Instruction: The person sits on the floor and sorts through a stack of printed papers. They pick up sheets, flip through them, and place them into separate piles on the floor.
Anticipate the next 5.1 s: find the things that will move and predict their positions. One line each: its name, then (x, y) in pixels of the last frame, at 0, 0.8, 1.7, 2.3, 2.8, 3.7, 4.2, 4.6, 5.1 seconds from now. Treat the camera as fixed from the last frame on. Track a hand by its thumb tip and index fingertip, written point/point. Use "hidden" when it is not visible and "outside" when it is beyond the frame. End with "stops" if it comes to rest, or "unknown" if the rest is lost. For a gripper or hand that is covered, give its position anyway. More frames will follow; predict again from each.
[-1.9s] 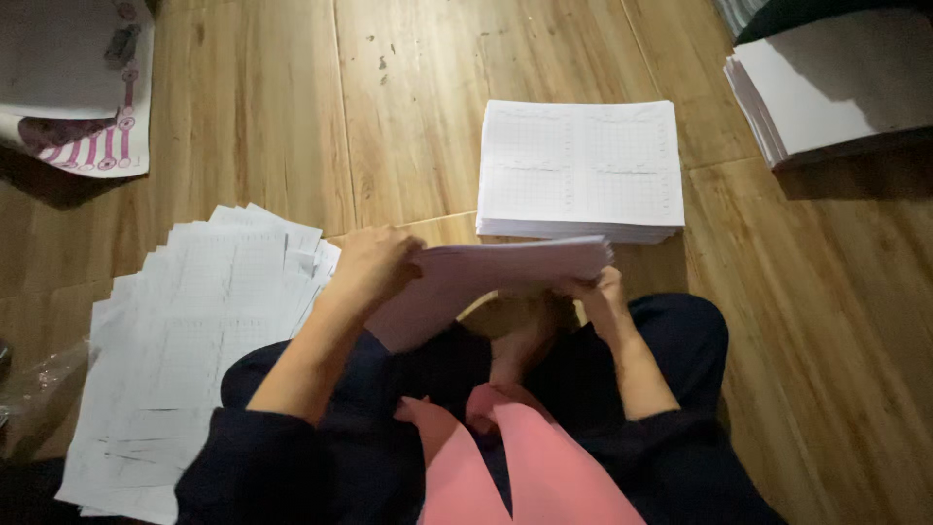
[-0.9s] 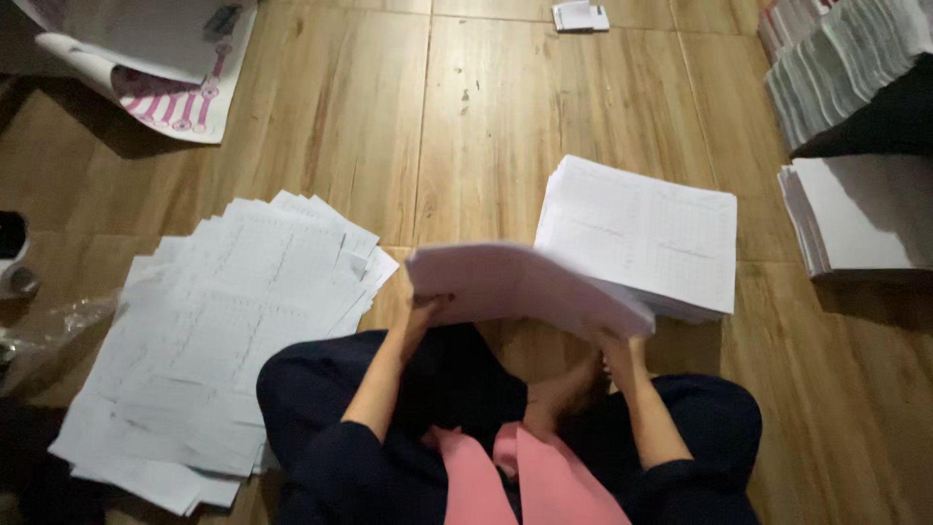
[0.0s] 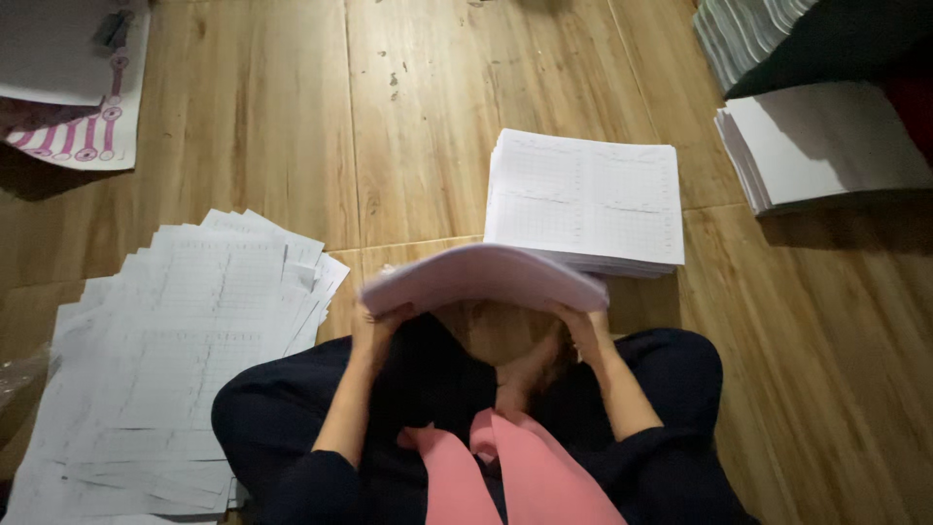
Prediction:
bundle of printed sheets: (484, 274) (502, 278) (505, 278) (497, 291) (506, 267) (608, 148) (571, 215) (581, 219) (585, 206)
left hand: (413, 315)/(391, 292) (421, 310)/(404, 296) (391, 291)/(391, 291) (376, 277)/(385, 283) (416, 304)/(400, 288) (502, 193)/(493, 171) (517, 229)/(499, 217) (513, 177)/(486, 191) (484, 185)/(450, 196)
right hand: (552, 288)/(561, 278) (620, 248)/(603, 259) (629, 260)/(614, 255) (558, 283)/(579, 272) (556, 293)/(563, 290) (699, 213)/(716, 206) (662, 244)/(683, 232) (679, 214)/(693, 220) (683, 209)/(706, 198)

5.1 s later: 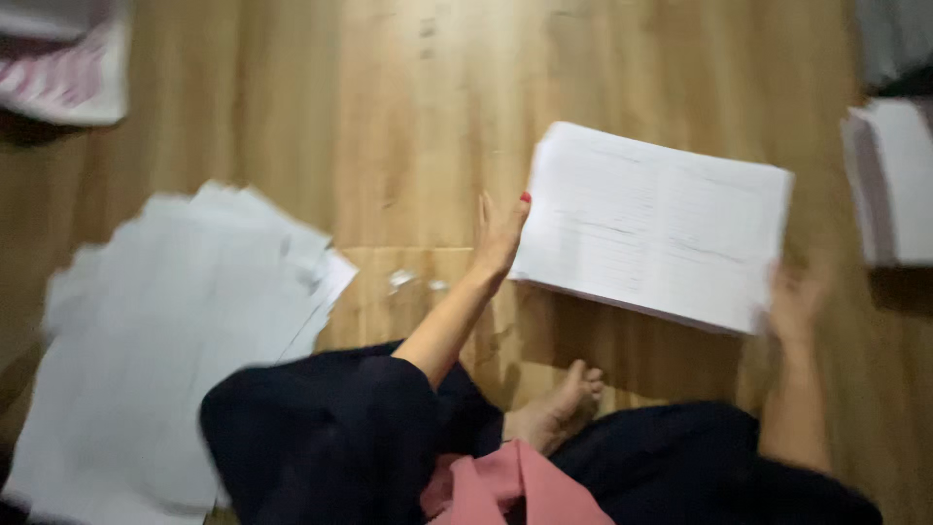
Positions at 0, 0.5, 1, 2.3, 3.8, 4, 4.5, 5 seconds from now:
bundle of printed sheets: (175, 335) (175, 335) (176, 348) (169, 380) (540, 273) (530, 314) (517, 334) (524, 319)
left hand: (527, 207)/(484, 203) (134, 421)/(86, 442) (124, 469)/(114, 479) (125, 503)/(106, 518) (395, 313)/(383, 279) (422, 328)/(400, 296) (400, 363)/(380, 326) (422, 325)/(404, 294)
right hand: (775, 262)/(811, 250) (313, 280)/(298, 254) (227, 281)/(232, 237) (218, 317)/(244, 272) (646, 346)/(670, 310) (636, 360)/(655, 326) (616, 364)/(633, 345) (618, 359)/(638, 344)

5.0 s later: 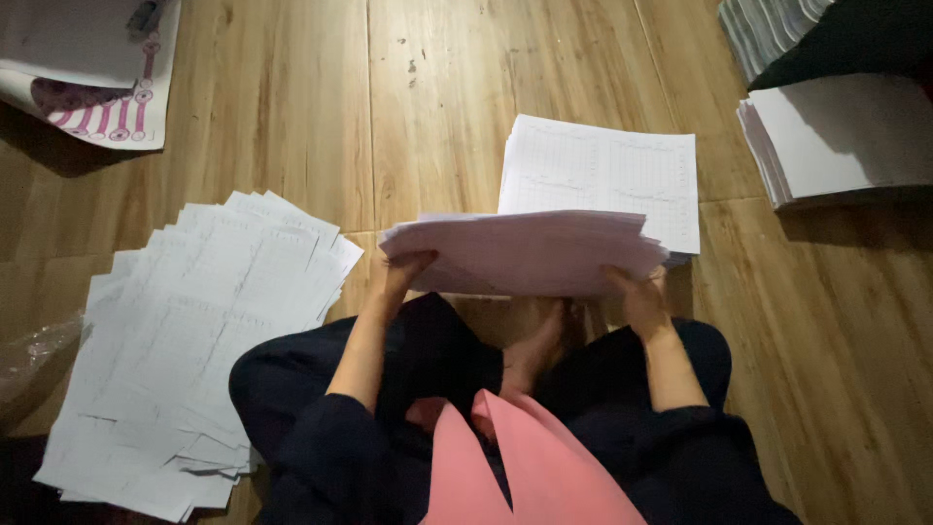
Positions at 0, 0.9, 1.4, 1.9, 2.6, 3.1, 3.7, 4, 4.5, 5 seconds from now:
bundle of printed sheets: (525, 254) (517, 265) (519, 265) (519, 269) (518, 274) (516, 275) (526, 275) (515, 295) (518, 267) (506, 249)
left hand: (441, 265)/(423, 245) (440, 284)/(424, 262) (432, 283)/(421, 267) (431, 293)/(416, 276) (406, 260)/(413, 259) (404, 263)/(412, 259) (396, 262)/(410, 261) (428, 300)/(405, 276) (418, 251)/(405, 246) (432, 257)/(414, 255)
right hand: (605, 264)/(620, 262) (577, 268)/(596, 255) (583, 264)/(602, 253) (607, 276)/(606, 269) (629, 252)/(614, 250) (626, 252)/(614, 240) (637, 251)/(614, 245) (587, 284)/(597, 276) (588, 261)/(591, 261) (563, 253)/(567, 243)

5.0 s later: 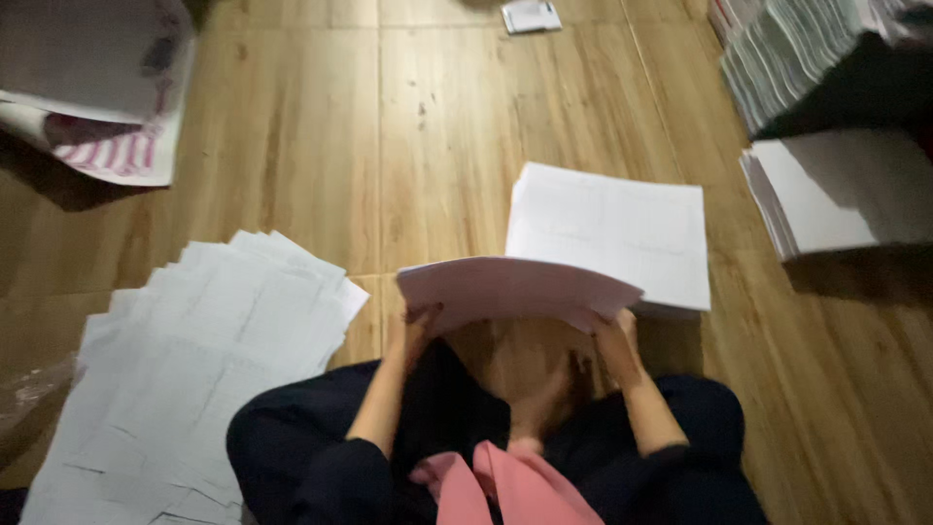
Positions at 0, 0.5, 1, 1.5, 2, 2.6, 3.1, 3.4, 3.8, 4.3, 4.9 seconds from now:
bundle of printed sheets: (518, 290) (535, 284) (554, 293) (572, 281) (608, 252) (609, 263) (615, 243) stops
bundle of printed sheets: (189, 372) (189, 372) (189, 372) (189, 372) (189, 372) (189, 372) (189, 372) (189, 372) (250, 358) (240, 358) (220, 249)
left hand: (448, 306)/(429, 300) (474, 314)/(459, 296) (483, 329)/(478, 321) (483, 318)/(469, 300) (548, 263)/(528, 238) (573, 212)/(531, 222) (318, 292)/(264, 284) (159, 504)/(141, 521) (156, 462)/(146, 484) (194, 429)/(186, 441) (158, 347)/(140, 348)
right hand: (584, 311)/(587, 299) (597, 329)/(610, 313) (615, 336)/(626, 321) (655, 344)/(661, 338) (698, 294)/(719, 284) (700, 254)/(698, 264) (547, 236)/(568, 203) (304, 303)/(300, 273) (289, 284)/(307, 252) (293, 308)/(297, 263) (409, 303)/(423, 267)

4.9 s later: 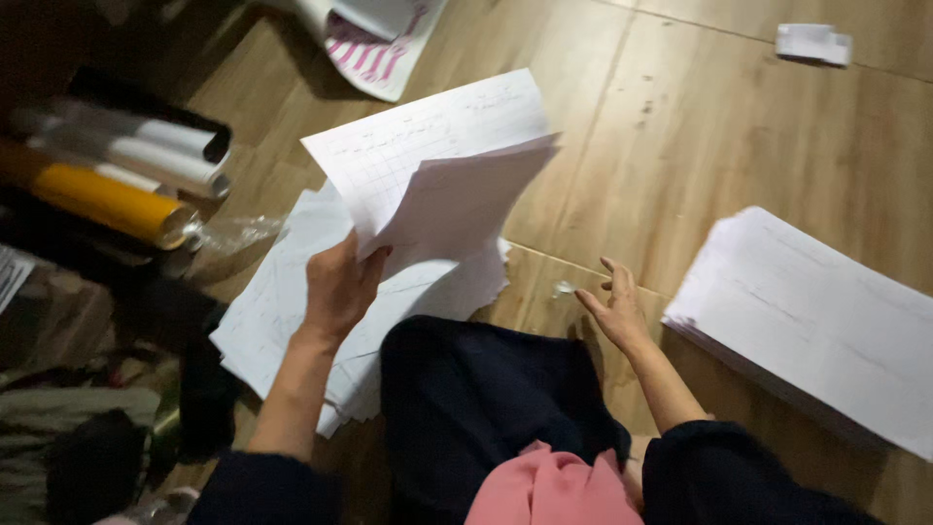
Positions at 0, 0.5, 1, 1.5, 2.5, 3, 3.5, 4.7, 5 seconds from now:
bundle of printed sheets: (434, 182) (605, 273) (631, 346) (634, 359) (631, 323) (626, 332) (630, 346) (792, 310) (768, 328)
left hand: (384, 256)/(373, 252) (509, 295)/(508, 279) (578, 346)/(560, 309) (581, 351)/(570, 321) (569, 331)/(561, 304) (564, 342)/(558, 313) (565, 358)/(555, 327) (760, 296)/(746, 264) (736, 303)/(718, 268)
right hand: (579, 299)/(604, 268) (741, 383)/(745, 368) (736, 410)/(744, 424) (745, 398)/(737, 410) (730, 400)/(733, 402) (728, 413)/(737, 412) (833, 411)/(800, 406) outside (923, 420)/outside

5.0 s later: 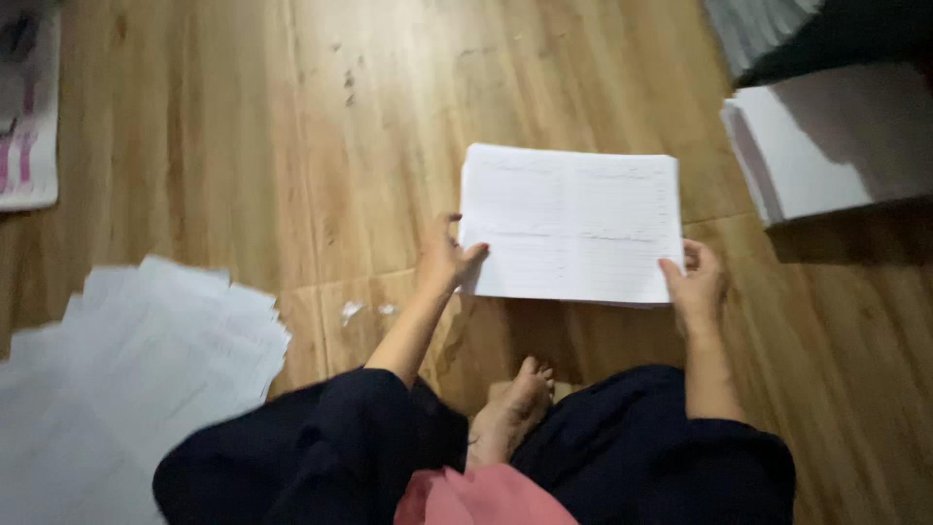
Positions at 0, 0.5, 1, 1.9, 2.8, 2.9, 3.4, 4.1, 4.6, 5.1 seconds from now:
bundle of printed sheets: (570, 225) (603, 189) stops
bundle of printed sheets: (131, 386) (131, 386) (140, 416) (115, 378) (454, 295) (456, 296) (455, 327) (484, 304) (497, 305) (500, 302)
left hand: (484, 253)/(459, 226) outside outside outside (329, 376)/(324, 353) (342, 377)/(334, 354) (351, 362)/(343, 344) (325, 358)/(312, 348) (396, 366)/(389, 360) (399, 296)/(369, 282)
right hand: (662, 270)/(681, 252) (304, 295)/(296, 274) (208, 320)/(238, 288) (260, 328)/(268, 315) (567, 340)/(584, 304) (560, 336)/(568, 320) (554, 319)/(563, 314) (580, 320)/(581, 305) (586, 289)/(598, 281) (590, 326)/(600, 318)

